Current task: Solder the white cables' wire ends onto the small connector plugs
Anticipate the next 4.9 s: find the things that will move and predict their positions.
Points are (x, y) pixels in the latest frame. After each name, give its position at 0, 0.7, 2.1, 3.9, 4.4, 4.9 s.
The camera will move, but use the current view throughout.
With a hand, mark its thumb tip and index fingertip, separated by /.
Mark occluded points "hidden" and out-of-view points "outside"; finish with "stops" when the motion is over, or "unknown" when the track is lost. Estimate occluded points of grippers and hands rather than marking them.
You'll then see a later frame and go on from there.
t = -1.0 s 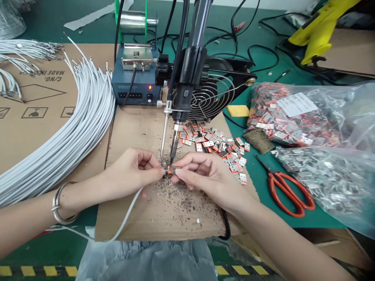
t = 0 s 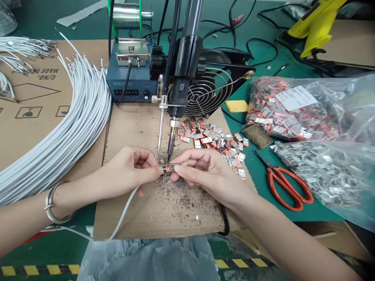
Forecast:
left hand: (168, 174)/(158, 178) (166, 172)/(159, 178) (166, 175)/(158, 180) (64, 164)/(48, 145) outside/(11, 156) unknown

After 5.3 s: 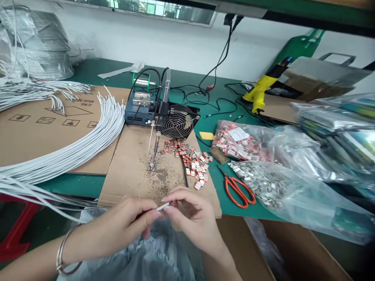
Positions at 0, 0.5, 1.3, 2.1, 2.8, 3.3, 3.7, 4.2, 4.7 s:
white cable: (161, 208) (149, 205) (145, 207) (146, 207) (146, 206) (140, 210) (141, 207) (142, 205) (149, 222)
orange-handled scissors: (233, 186) (233, 186) (182, 231) (176, 236) (173, 234) (170, 238) (160, 237) (186, 227) (179, 229)
left hand: (161, 211)/(151, 236) (153, 205)/(152, 209) (149, 207)/(153, 207) (150, 207)/(147, 209) (150, 207)/(148, 210) (155, 217)/(146, 220) (151, 211)/(132, 226) (145, 207)/(151, 212) (150, 218)/(152, 232)
right hand: (165, 205)/(162, 204) (225, 190)/(224, 183) (181, 255)/(173, 223) (178, 251)/(168, 224) (176, 243)/(168, 220) (170, 245)/(163, 224) (158, 241)/(157, 226) (169, 226)/(170, 214) (156, 225)/(150, 225)

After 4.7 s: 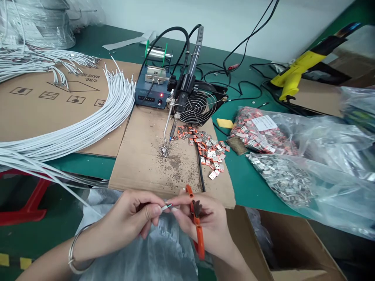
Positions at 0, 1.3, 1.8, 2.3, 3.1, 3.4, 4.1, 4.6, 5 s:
white cable: (163, 208) (154, 192) (157, 192) (154, 196) (157, 192) (157, 193) (157, 199) (149, 198) (154, 196)
orange-handled scissors: (196, 219) (182, 219) (181, 220) (180, 220) (179, 222) (179, 223) (179, 219) (177, 221) (176, 223)
left hand: (166, 206)/(167, 219) (155, 190)/(161, 189) (159, 193)/(165, 189) (152, 193)/(158, 196) (156, 190)/(163, 186) (154, 193)/(164, 188) (149, 199)/(165, 198) (151, 191)/(158, 197) (154, 193)/(162, 193)
right hand: (171, 212)/(165, 212) (181, 225)/(173, 210) (179, 224)/(173, 213) unknown

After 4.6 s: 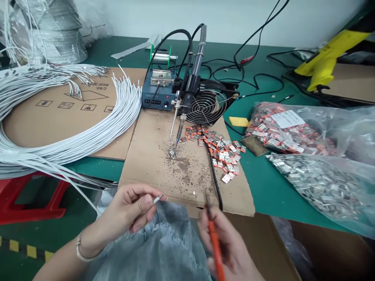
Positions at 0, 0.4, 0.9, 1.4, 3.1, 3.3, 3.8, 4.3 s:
white cable: (156, 201) (160, 200) (164, 199) (153, 200) (151, 201) (152, 199) (156, 201) (158, 203)
orange-handled scissors: (187, 226) (186, 228) (185, 222) (206, 228) (226, 229) (185, 235) (185, 228) (187, 228)
left hand: (157, 194)/(165, 200) (160, 196)/(169, 196) (161, 198)/(167, 201) (154, 195)/(160, 202) (147, 197)/(158, 196) (151, 198)/(160, 195) (154, 200)/(165, 196) (158, 202)/(169, 198)

